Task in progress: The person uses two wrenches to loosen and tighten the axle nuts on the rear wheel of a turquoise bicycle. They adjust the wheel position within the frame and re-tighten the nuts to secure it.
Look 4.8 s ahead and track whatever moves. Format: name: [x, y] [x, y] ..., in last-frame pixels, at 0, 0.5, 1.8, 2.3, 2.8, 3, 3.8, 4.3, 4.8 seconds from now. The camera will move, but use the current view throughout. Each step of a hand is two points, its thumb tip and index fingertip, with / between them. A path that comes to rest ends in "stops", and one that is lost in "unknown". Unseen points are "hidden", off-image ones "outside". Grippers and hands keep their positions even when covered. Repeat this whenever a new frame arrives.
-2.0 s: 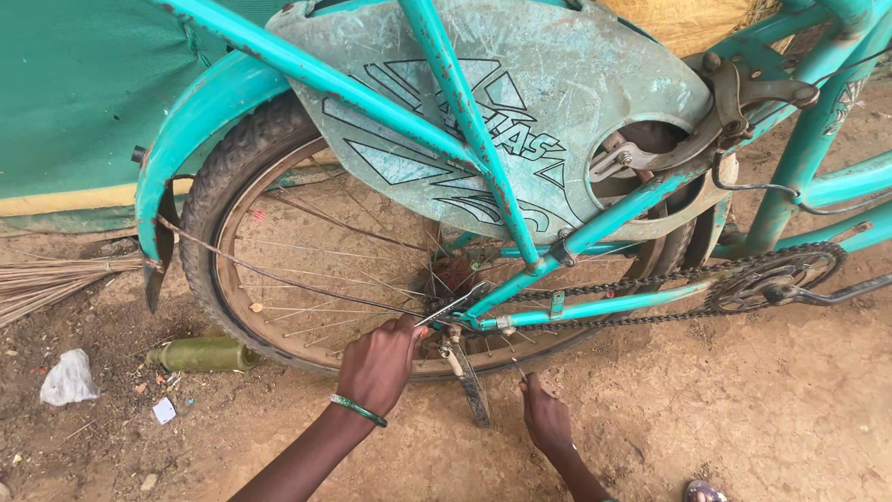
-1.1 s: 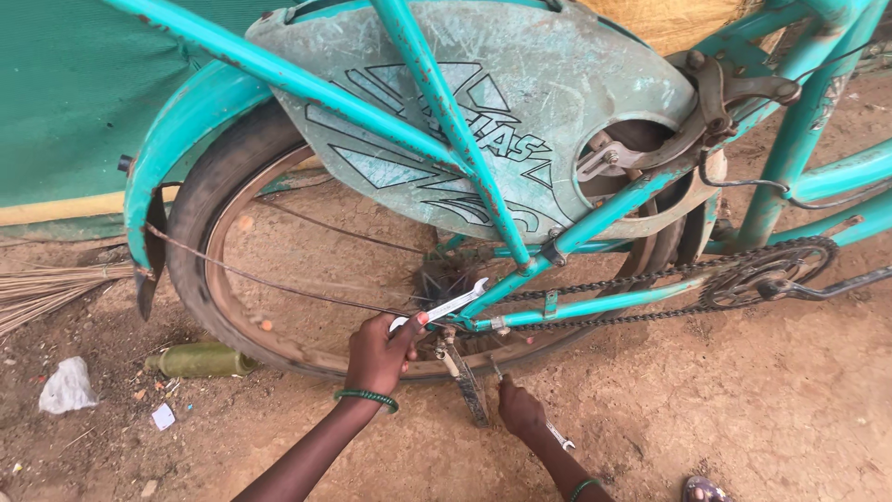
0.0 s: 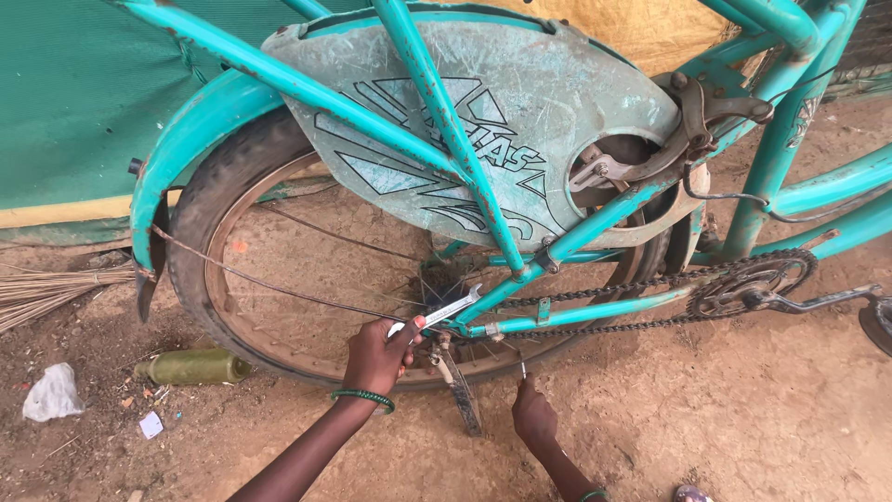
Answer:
large silver open-ended wrench: [439, 314] [441, 312] [378, 397] [378, 399] [416, 412] [419, 428] [426, 400] [419, 393] [425, 389]
slim steel wrench: [524, 370] [552, 382] [500, 370] [571, 350] [543, 367] [554, 360] [570, 353] [547, 352] [527, 351]
bicycle rear wheel: [439, 287] [440, 287] [434, 289] [439, 281] [442, 270] [442, 270] [448, 277] [441, 283] [450, 285]
left hand: [423, 321]/[416, 345] [424, 320]/[416, 346] [357, 415]/[352, 406] [365, 411]/[363, 403] [413, 421]/[423, 432] [409, 437]/[420, 444] [417, 408]/[428, 415] [412, 406]/[417, 392] [419, 402]/[426, 389]
right hand: [519, 386]/[530, 373] [544, 393]/[548, 393] [505, 381]/[514, 366] [570, 361]/[577, 367] [544, 378]/[553, 366] [549, 372]/[559, 368] [568, 354]/[565, 368] [552, 337]/[549, 358] [519, 346]/[510, 357]

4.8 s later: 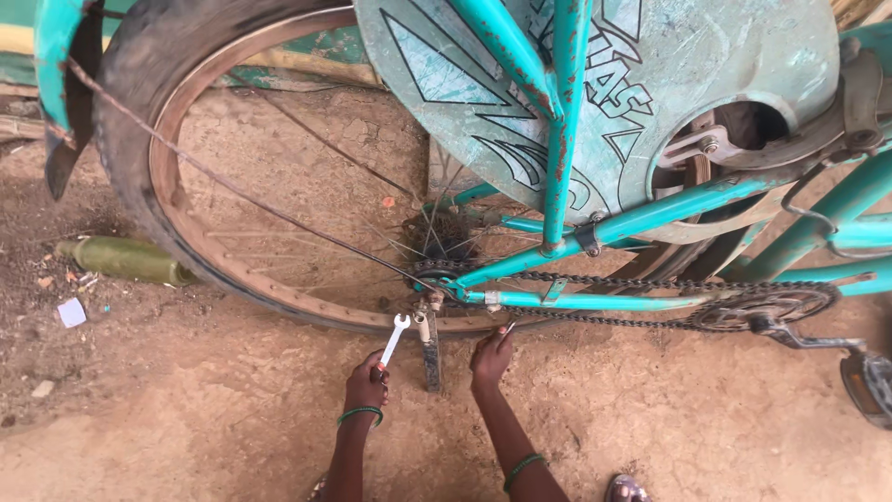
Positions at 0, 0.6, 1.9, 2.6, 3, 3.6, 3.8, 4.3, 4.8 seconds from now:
large silver open-ended wrench: [389, 349] [411, 356] [402, 341] [382, 343] [374, 338] [381, 336] [396, 338] [392, 356] [386, 359]
slim steel wrench: [507, 330] hidden [523, 323] [509, 322] [506, 321] [520, 323] [524, 323] [518, 331] [512, 338]
left hand: [381, 362]/[390, 348] [404, 367]/[409, 346] [409, 346]/[411, 350] [380, 354]/[380, 357] [374, 345]/[376, 354] [375, 339]/[372, 348] [396, 344]/[402, 351] [387, 357]/[382, 361] [380, 367]/[377, 371]
right hand: [501, 324]/[488, 333] [563, 320]/[560, 336] [520, 325]/[513, 341] [512, 324]/[503, 344] [509, 322]/[501, 343] [534, 317]/[528, 336] [527, 319]/[516, 335] [534, 324]/[527, 344] [512, 330]/[496, 341]

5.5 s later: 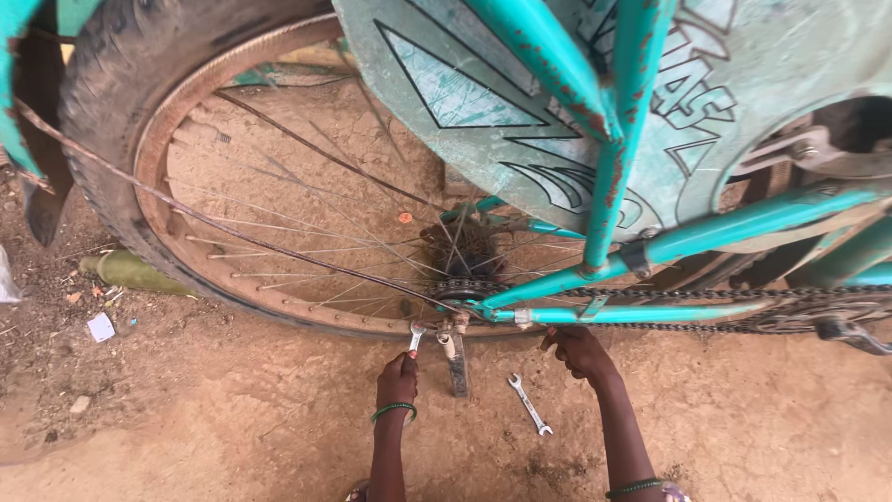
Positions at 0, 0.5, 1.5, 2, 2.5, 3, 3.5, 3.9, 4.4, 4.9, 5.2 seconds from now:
large silver open-ended wrench: [413, 349] [409, 339] [389, 335] [470, 384] [455, 387] [439, 395] [451, 401] [453, 388] [462, 390] [460, 378] [440, 377]
slim steel wrench: [545, 337] [540, 332] [544, 362] [568, 410] [575, 429] [590, 439] [576, 434] [541, 402] [558, 391] [611, 384] [618, 386]
bicycle rear wheel: [463, 254] [477, 256] [469, 261] [498, 298] stops
left hand: [413, 354]/[418, 370] [410, 339]/[417, 358] [392, 340]/[416, 348] [465, 396]/[460, 409] [452, 393]/[445, 396] [442, 406]/[437, 418] [446, 407]/[449, 410] [448, 388]/[450, 391] [466, 396]/[466, 403] [457, 389]/[450, 397] [457, 382]/[450, 380]
right hand: [551, 326]/[547, 349] [540, 334]/[532, 351] [538, 371]/[520, 379] [575, 420]/[570, 426] [583, 441]/[574, 441] [600, 452]/[592, 454] [585, 450]/[576, 447] [550, 421]/[538, 415] [564, 404]/[552, 399] [616, 394]/[585, 406] [624, 399]/[593, 402]

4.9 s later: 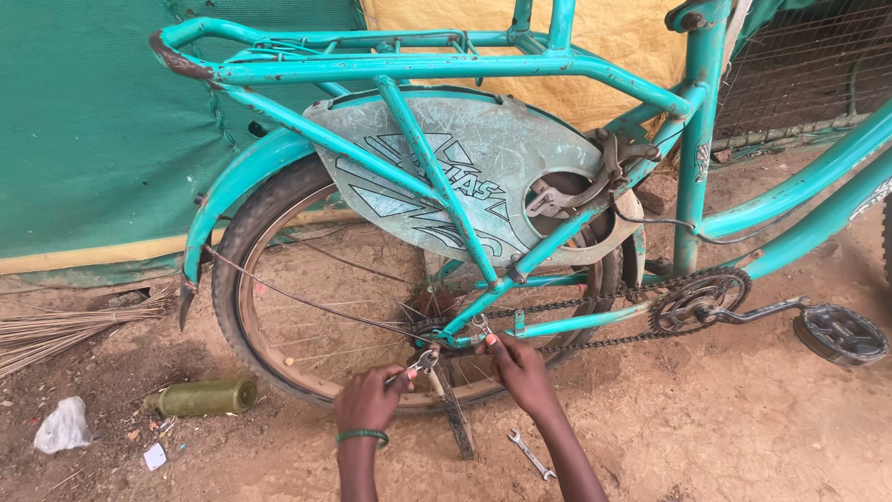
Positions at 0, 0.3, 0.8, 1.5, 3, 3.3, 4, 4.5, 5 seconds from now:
large silver open-ended wrench: [413, 370] [393, 360] [407, 365] [394, 363] [401, 363] [403, 360] stops
slim steel wrench: [489, 336] [487, 331] [464, 340] [486, 336] [460, 341] [461, 337] [468, 332] [459, 336] [478, 330]
left hand: [410, 374]/[409, 386] [403, 360]/[401, 364] [408, 366]/[410, 378] [395, 364]/[399, 378] [403, 366]/[405, 359] [407, 362]/[408, 363] [408, 361]/[402, 380] [410, 360]/[411, 372] [407, 361]/[404, 367]
right hand: [490, 338]/[481, 356] [487, 334]/[481, 348] [463, 343]/[458, 359] [488, 344]/[481, 352] [460, 346]/[448, 361] [462, 341]/[451, 357] [467, 333]/[458, 349] [458, 336]/[449, 352] [479, 333]/[470, 347]

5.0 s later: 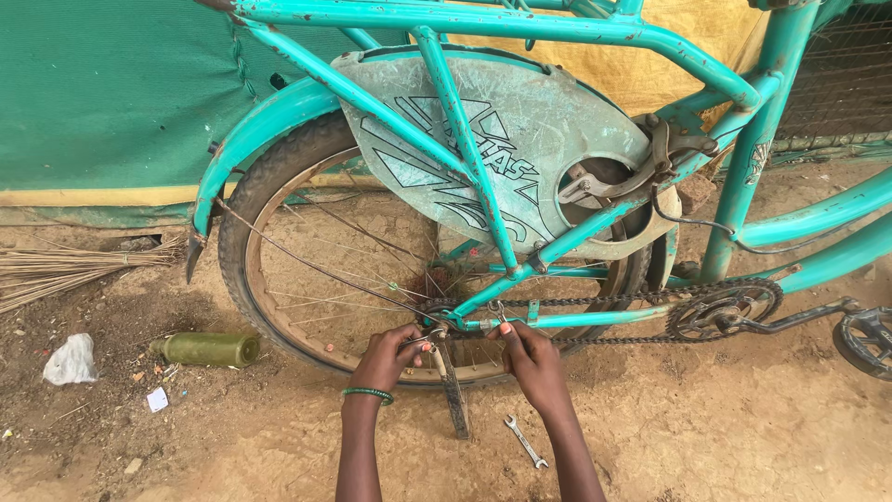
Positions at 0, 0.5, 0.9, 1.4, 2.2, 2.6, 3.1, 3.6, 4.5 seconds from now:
large silver open-ended wrench: [420, 339] [420, 340] [417, 340] [421, 336] [418, 345] [420, 351] [420, 343] [421, 362] [409, 347]
slim steel wrench: [503, 322] [496, 322] [492, 324] [490, 328] [496, 329] [485, 333] [474, 339] [472, 343] [488, 340]
left hand: [425, 345]/[422, 351] [427, 341]/[419, 351] [413, 329]/[417, 337] [423, 333]/[420, 336] [418, 342]/[414, 345] [422, 344]/[414, 346] [424, 340]/[416, 340] [424, 357]/[418, 365] [411, 347]/[408, 348]
right hand: [504, 325]/[492, 339] [497, 326]/[485, 340] [492, 328]/[483, 342] [491, 331]/[480, 345] [500, 337]/[489, 347] [485, 337]/[477, 351] [475, 342]/[467, 357] [473, 348]/[464, 359] [479, 341]/[478, 352]

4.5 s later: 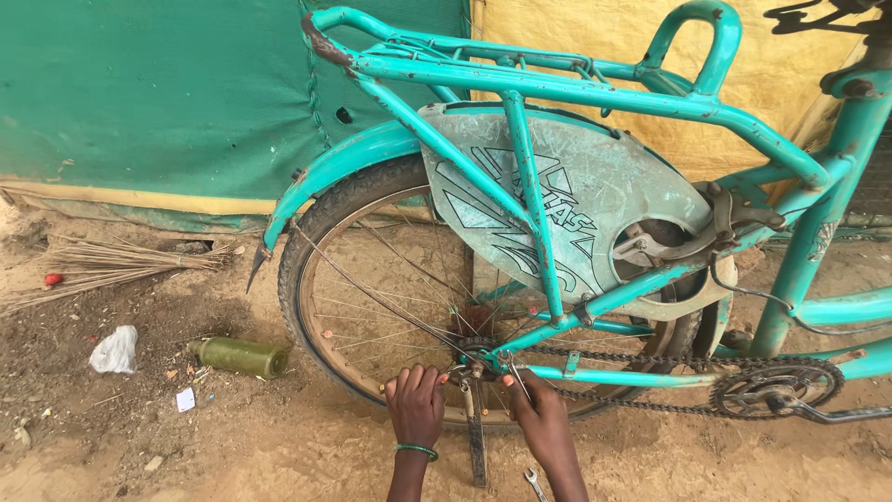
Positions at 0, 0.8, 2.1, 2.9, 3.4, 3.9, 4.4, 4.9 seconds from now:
large silver open-ended wrench: [436, 375] [428, 376] [426, 381] [461, 415] [501, 418] [514, 399] [529, 386] [526, 376]
slim steel wrench: [517, 378] [493, 383] [498, 385] [513, 369] [518, 387] [538, 399] [582, 385] [575, 373]
left hand: [438, 375]/[435, 376] [436, 369]/[424, 372] [454, 376]/[448, 373] [476, 383]/[466, 388] [487, 377]/[496, 386] [494, 379]/[502, 379] [502, 375]/[513, 370] [508, 367]/[512, 362]
right hand: [508, 378]/[505, 389] [498, 390]/[497, 393] [502, 388]/[499, 392] [520, 378]/[519, 376] [507, 390]/[516, 394] [524, 417]/[539, 397] [565, 397]/[570, 388] [555, 386]/[563, 375]

